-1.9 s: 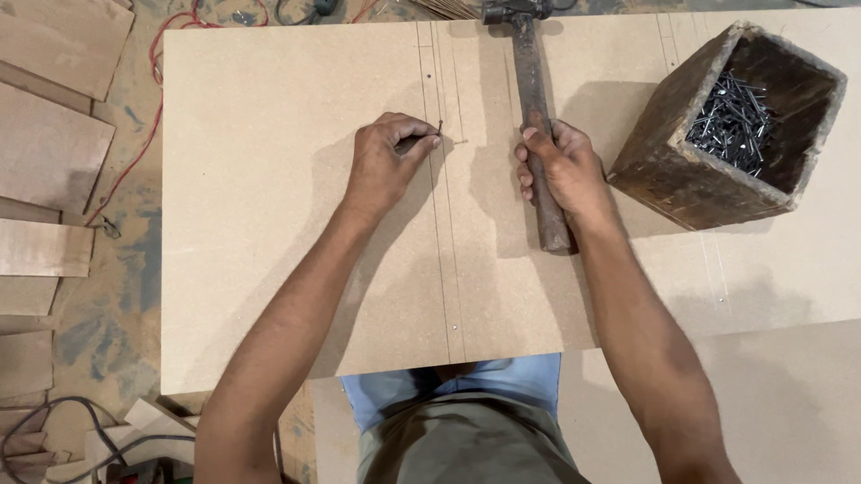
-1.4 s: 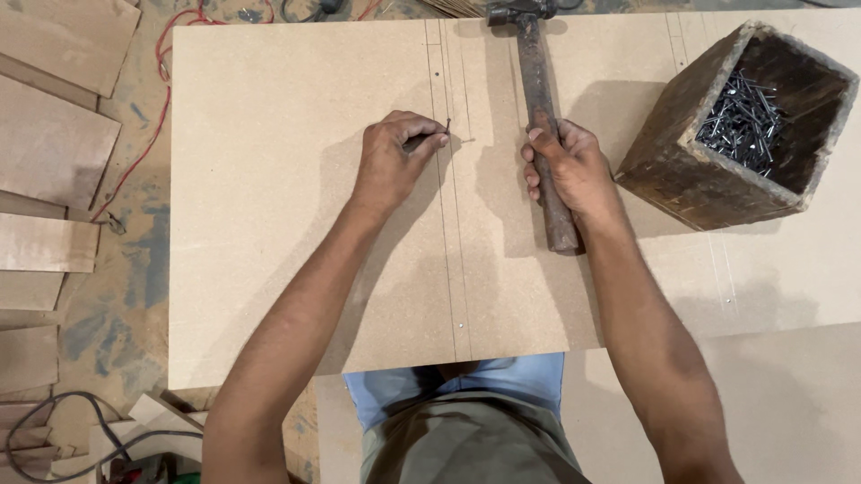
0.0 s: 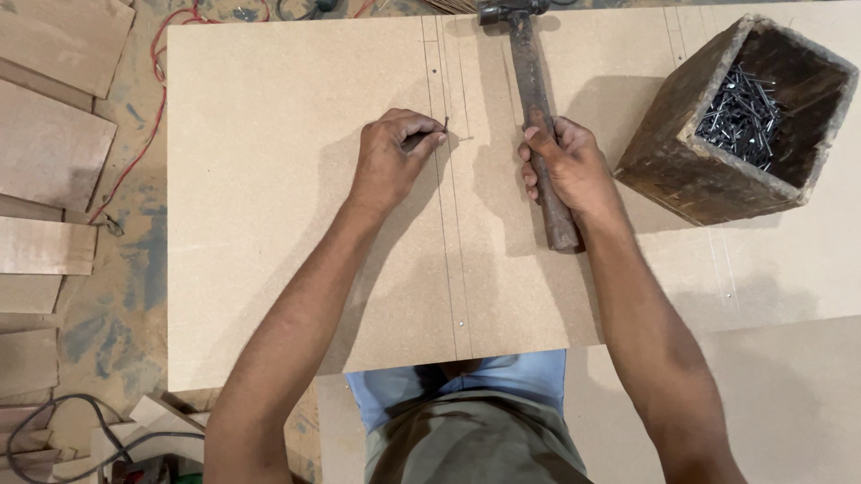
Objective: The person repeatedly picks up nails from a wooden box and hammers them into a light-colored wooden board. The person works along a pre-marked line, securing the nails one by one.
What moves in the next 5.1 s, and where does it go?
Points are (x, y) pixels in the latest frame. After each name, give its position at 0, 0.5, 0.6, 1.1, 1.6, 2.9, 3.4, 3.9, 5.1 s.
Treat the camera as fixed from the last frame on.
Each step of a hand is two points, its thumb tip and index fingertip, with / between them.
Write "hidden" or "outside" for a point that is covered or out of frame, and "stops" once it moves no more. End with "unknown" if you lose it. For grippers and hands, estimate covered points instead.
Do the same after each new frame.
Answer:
ball-peen hammer with wooden handle: (537, 113) (534, 112) (537, 111) (529, 124) (539, 110) (561, 92) (533, 147) (535, 134) (532, 141)
right hand: (524, 129)/(525, 137) (520, 129)/(521, 139) (525, 131)/(526, 139) (572, 200)/(581, 167) (586, 184)/(599, 162) (593, 183)/(606, 155) (579, 198)/(591, 177) (582, 203)/(595, 172) (583, 209)/(601, 173)

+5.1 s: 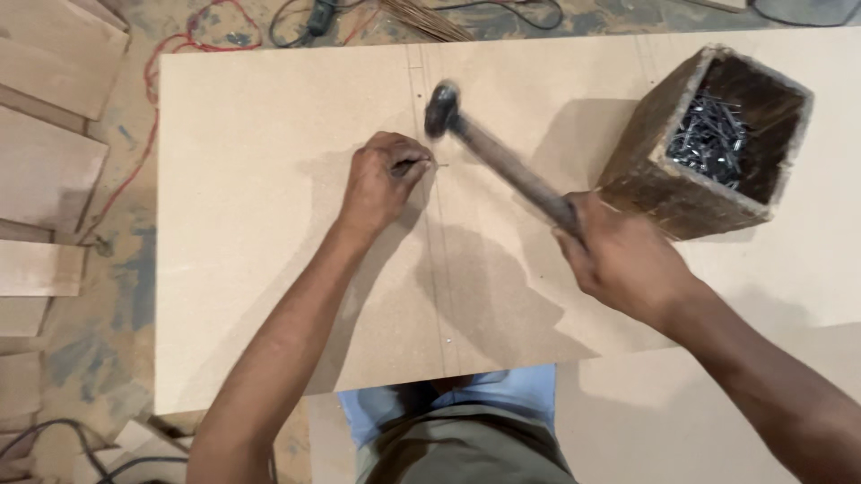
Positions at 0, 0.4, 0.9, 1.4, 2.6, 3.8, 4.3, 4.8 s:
ball-peen hammer with wooden handle: (511, 169) (519, 164) (561, 134) (700, 121) (657, 118) (525, 194) (521, 218) (521, 218)
small dark nail: (433, 160) (433, 159) (431, 201) stops
left hand: (427, 166)/(427, 154) (428, 163)/(428, 152) (406, 237)/(413, 219) (405, 242)/(412, 222) (398, 247)/(406, 225) (393, 244)/(398, 223) (448, 406)/(448, 411) (379, 313)/(387, 312)
right hand: (562, 235)/(579, 200) (567, 227)/(583, 194) (609, 232)/(635, 203) (637, 229)/(671, 200) (607, 238)/(638, 207) (548, 262)/(554, 242) (479, 441)/(462, 419) (458, 292)/(460, 286)

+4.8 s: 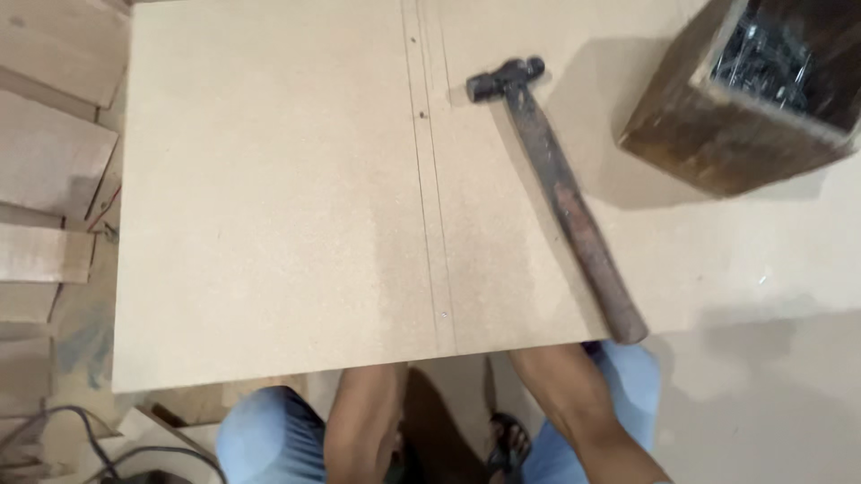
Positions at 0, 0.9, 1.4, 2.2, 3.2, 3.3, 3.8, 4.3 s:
ball-peen hammer with wooden handle: (560, 188) (560, 188) (549, 167) (537, 149) (616, 98) (560, 130) (566, 120) (554, 127)
left hand: (403, 289)/(410, 289) (472, 370)/(471, 361) (468, 244)/(466, 200) (469, 249)/(467, 204) (488, 249)/(483, 201) stops
right hand: (485, 266)/(485, 260) (578, 304)/(569, 286) (575, 226)/(564, 174) (573, 213)/(566, 145) (615, 196)/(638, 125) (606, 204)/(614, 135) (600, 201)/(609, 131) (591, 205)/(596, 135)

